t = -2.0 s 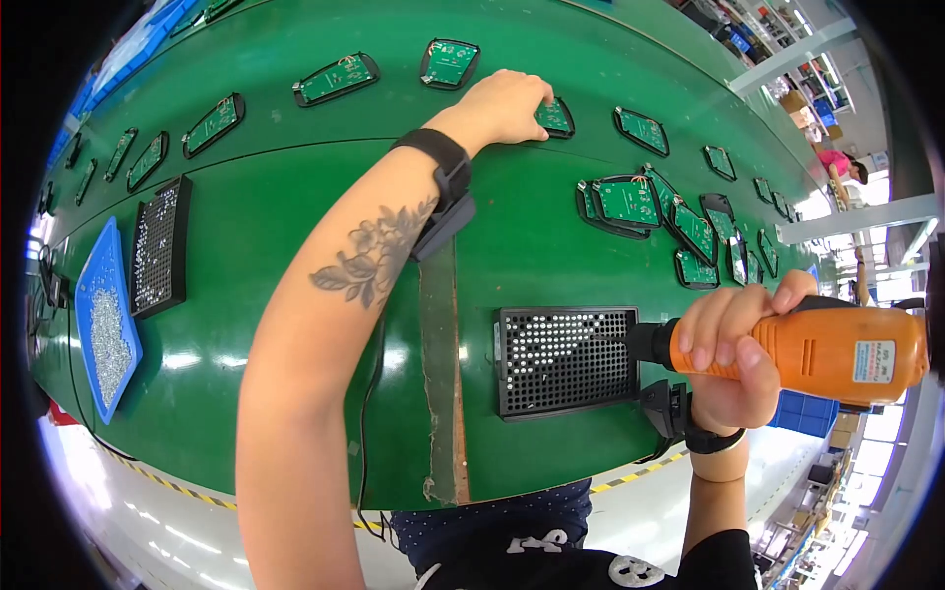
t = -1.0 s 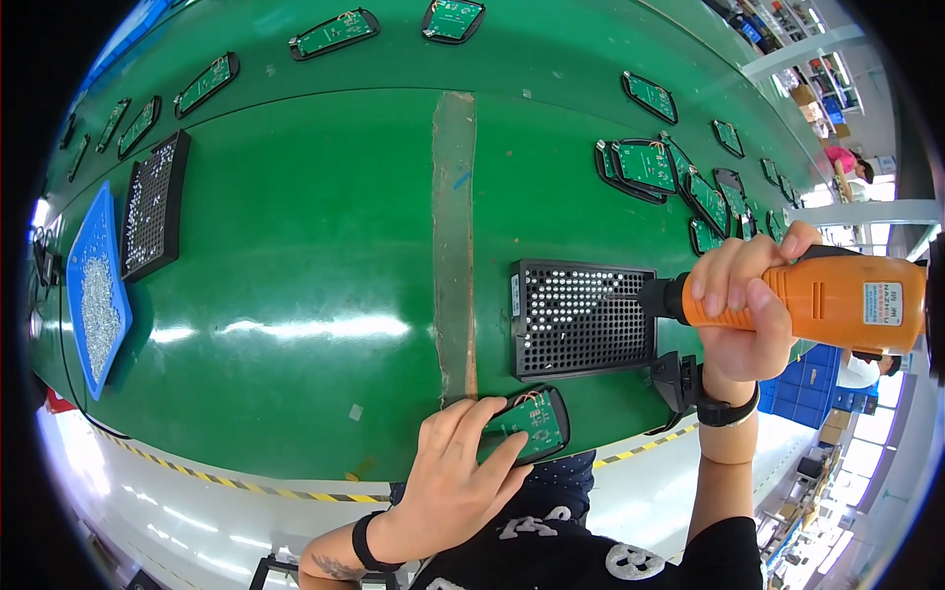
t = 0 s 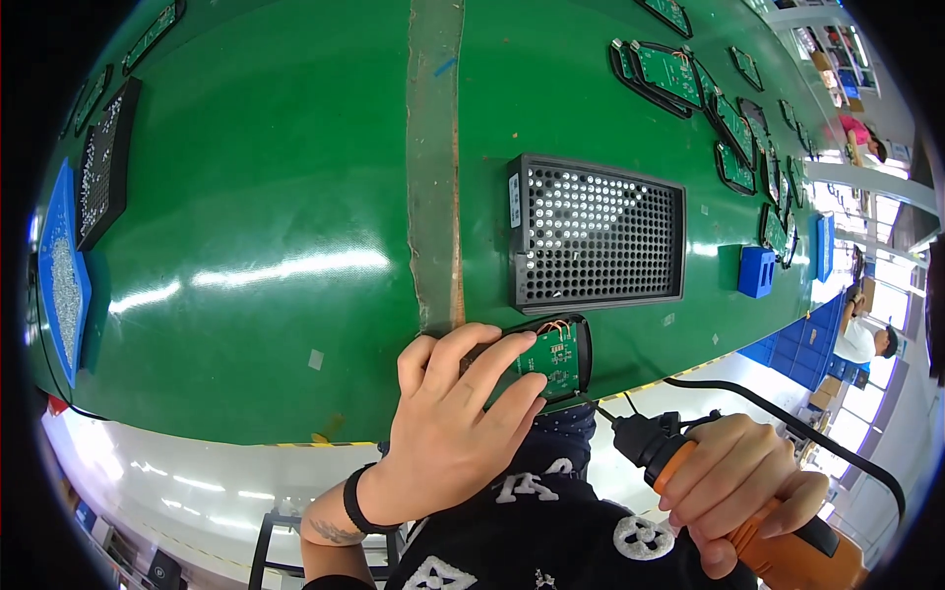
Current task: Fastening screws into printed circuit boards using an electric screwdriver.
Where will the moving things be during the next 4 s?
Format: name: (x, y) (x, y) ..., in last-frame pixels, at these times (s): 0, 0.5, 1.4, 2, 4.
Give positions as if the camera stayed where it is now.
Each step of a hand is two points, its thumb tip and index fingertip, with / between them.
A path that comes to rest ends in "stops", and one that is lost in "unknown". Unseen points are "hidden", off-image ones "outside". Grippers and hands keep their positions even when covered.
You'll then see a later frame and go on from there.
orange electric screwdriver: (738, 501) (734, 499) (722, 497) (790, 314) (675, 489)
right hand: (698, 551)/(773, 523) (700, 550)/(771, 520) (676, 550)/(746, 523) (847, 358)/(876, 284) (677, 586)/(785, 533)

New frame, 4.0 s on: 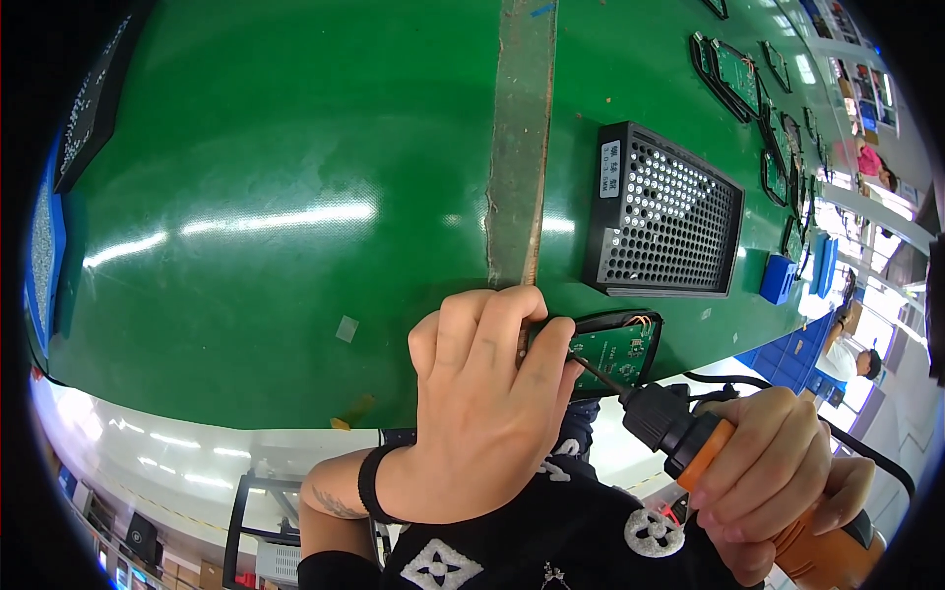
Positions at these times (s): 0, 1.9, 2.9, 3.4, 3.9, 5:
orange electric screwdriver: (753, 484) (802, 445) (790, 440) (792, 461) (863, 421) (869, 305)
green circuit board in black housing: (594, 355) outside outside outside hidden hidden
green circuit board in black housing: hidden hidden hidden hidden (555, 365) (572, 354)
right hand: (747, 572)/(844, 518) (799, 459)/(810, 434) (779, 460)/(800, 427) (776, 496)/(804, 434) (850, 440)/(879, 397) (900, 308)/(883, 309)

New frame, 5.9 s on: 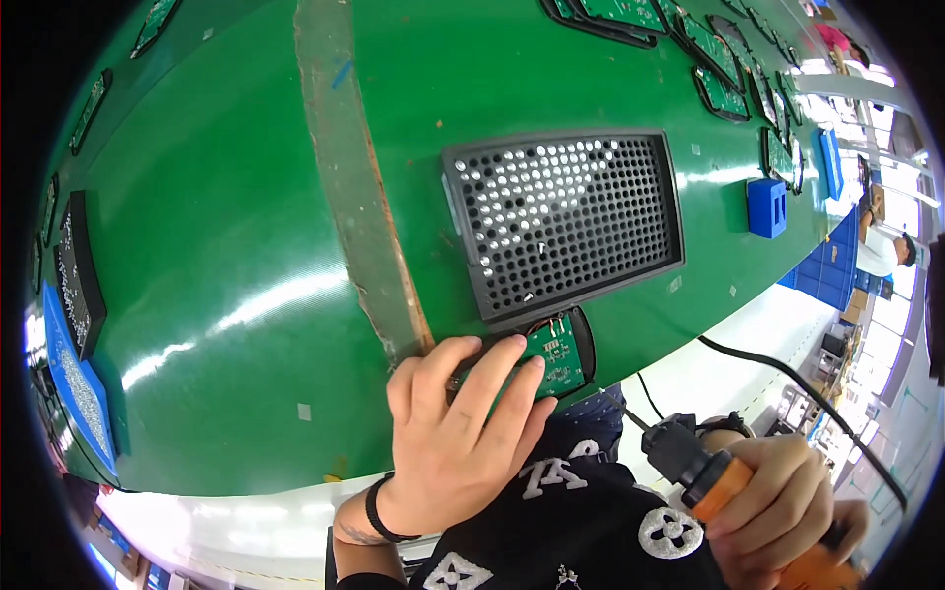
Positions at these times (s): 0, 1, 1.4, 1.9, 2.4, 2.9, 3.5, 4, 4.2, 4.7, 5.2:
orange electric screwdriver: (753, 516) (735, 500) (735, 499) (730, 499) (718, 501) (840, 356) (797, 263) (831, 421) (687, 532) (672, 525) (603, 562)
green circuit board in black housing: (532, 363) hidden hidden (540, 359) (535, 360) (536, 369) (506, 371) (505, 376) (485, 375) (490, 377) (485, 385)

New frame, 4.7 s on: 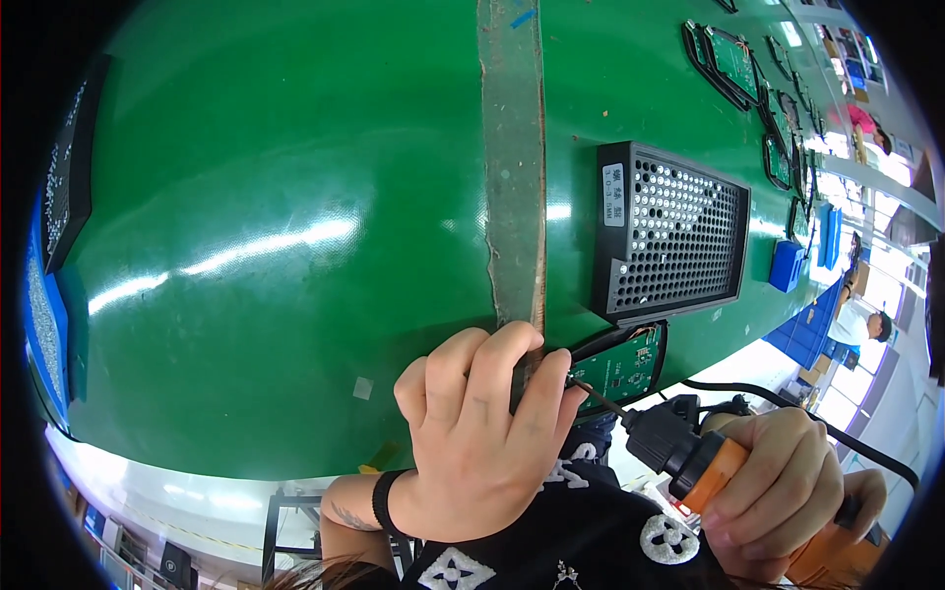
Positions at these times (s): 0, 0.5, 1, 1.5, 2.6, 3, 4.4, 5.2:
orange electric screwdriver: (750, 499) (752, 513) (789, 583) (858, 437) (899, 268) (896, 271) (768, 482) (768, 477)
green circuit board in black housing: (605, 369) (610, 376) (621, 406) (809, 357) hidden hidden hidden hidden
green circuit board in black housing: hidden outside outside outside (636, 387) (604, 376) (619, 357) (620, 356)
left hand: (559, 397)/(562, 364) (555, 393)/(561, 363) (561, 380)/(570, 349) (634, 273)/(613, 202) (579, 465)/(636, 406) (586, 429)/(612, 395) (581, 398)/(611, 381) unknown

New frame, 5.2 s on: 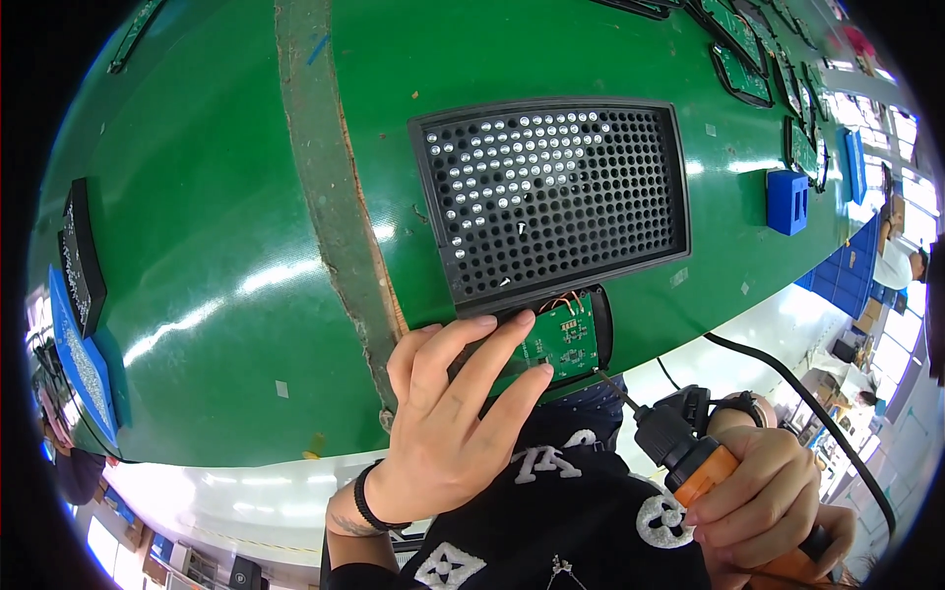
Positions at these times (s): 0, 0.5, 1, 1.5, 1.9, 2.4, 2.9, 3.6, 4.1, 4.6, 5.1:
orange electric screwdriver: (735, 501) (723, 507) (862, 386) (838, 233) (835, 237) (865, 410) (700, 526) (693, 521) (689, 523) (730, 532) (732, 534)
green circuit board in black housing: (547, 343) (544, 342) (571, 345) (537, 348) (539, 345) (548, 350) (535, 346) (534, 347) (535, 348) stops
right hand: outside/(839, 578) outside unknown

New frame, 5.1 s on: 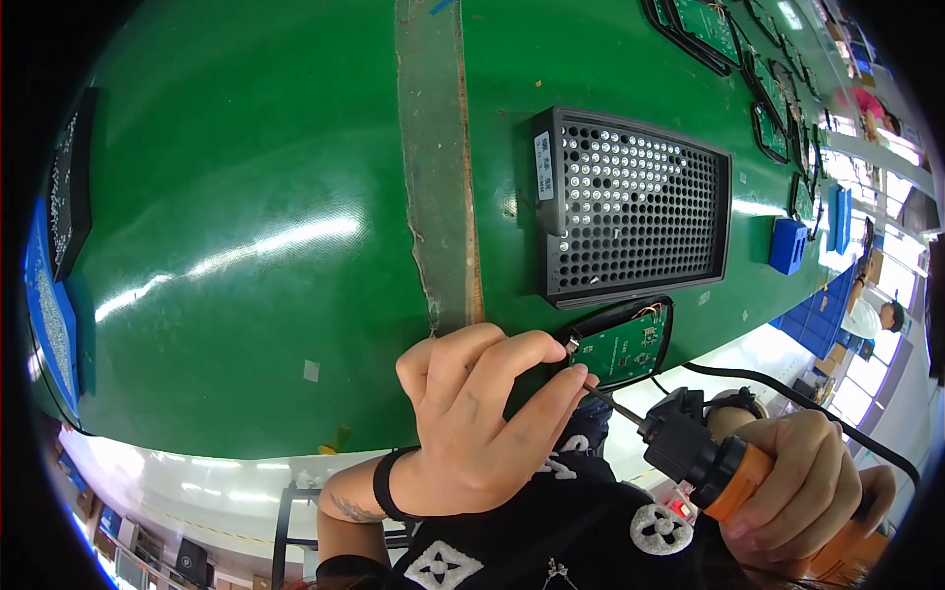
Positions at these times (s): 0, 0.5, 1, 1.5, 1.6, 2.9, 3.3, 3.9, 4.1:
orange electric screwdriver: (768, 501) (764, 497) (744, 490) (746, 474) (751, 474) (927, 372) (907, 272) (903, 273) hidden
green circuit board in black housing: (706, 24) (706, 24) (706, 24) (706, 24) (706, 24) (721, 17) (548, 417) (589, 348) (593, 341)
left hand: (565, 388)/(577, 369) (561, 386)/(572, 350) (563, 378)/(561, 336) (564, 375)/(563, 333) (564, 374)/(566, 333) (677, 41)/outside (524, 463)/(557, 405) (587, 395)/(600, 345) (583, 386)/(604, 341)
right hand: (765, 585)/(847, 524) (768, 589)/(852, 533) (762, 589)/(867, 533) (730, 575)/(843, 514) (730, 571)/(846, 514) unknown

